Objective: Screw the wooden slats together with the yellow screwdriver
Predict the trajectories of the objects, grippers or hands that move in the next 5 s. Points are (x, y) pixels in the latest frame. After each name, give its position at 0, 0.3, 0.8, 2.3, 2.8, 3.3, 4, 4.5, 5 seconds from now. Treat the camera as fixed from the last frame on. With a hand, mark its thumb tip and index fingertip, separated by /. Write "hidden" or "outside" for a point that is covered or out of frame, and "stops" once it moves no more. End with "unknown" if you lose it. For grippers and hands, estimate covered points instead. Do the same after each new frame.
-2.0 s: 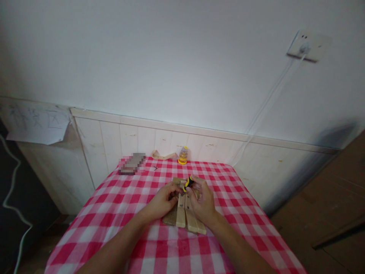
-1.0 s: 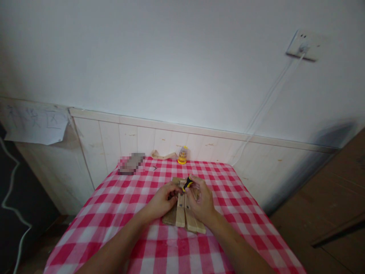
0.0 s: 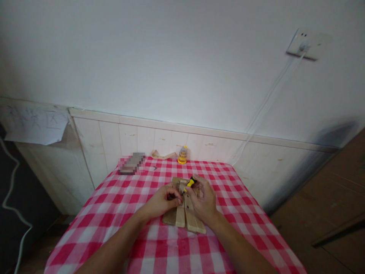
yellow and black screwdriver: (190, 184) (189, 189) (186, 196) stops
right hand: (189, 186)/(193, 175) (189, 193)/(193, 180) (188, 196)/(188, 184) stops

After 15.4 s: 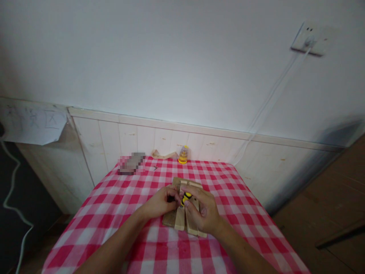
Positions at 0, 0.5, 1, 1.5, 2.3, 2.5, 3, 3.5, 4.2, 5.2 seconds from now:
left hand: (181, 205)/(181, 206) (183, 205)/(181, 206) (183, 204)/(181, 206) (183, 204)/(181, 207) (178, 205)/(182, 204) (179, 205)/(180, 203) (182, 205)/(180, 205) (180, 205)/(181, 207) (183, 204)/(181, 206) (178, 203)/(181, 198)

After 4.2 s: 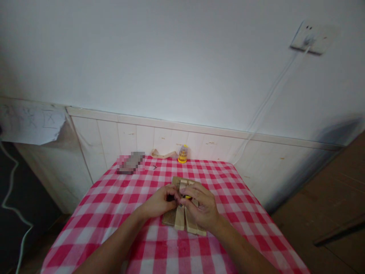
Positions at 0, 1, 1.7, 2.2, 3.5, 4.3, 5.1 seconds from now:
left hand: (183, 203)/(181, 204) (177, 202)/(181, 197) (178, 204)/(181, 199) (176, 204)/(181, 200) (175, 204)/(181, 201) (177, 204)/(180, 201) (179, 203)/(184, 196)
right hand: (182, 197)/(179, 193) (184, 196)/(183, 186) (188, 195)/(185, 181) (183, 196)/(186, 185) (187, 196)/(183, 183) (187, 199)/(182, 185) (179, 199)/(180, 187)

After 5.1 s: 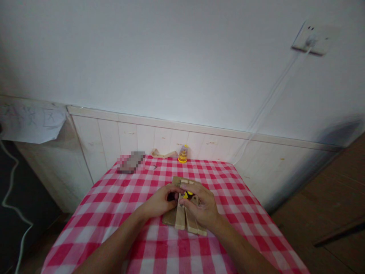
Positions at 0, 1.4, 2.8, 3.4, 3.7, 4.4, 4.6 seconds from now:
yellow and black screwdriver: (188, 196) (193, 179) (189, 182) stops
right hand: (180, 199)/(180, 186) (193, 179)/(197, 168) (187, 183)/(188, 173) (188, 184)/(188, 172) (187, 184)/(189, 172) (185, 184)/(189, 172) (188, 184)/(187, 172)

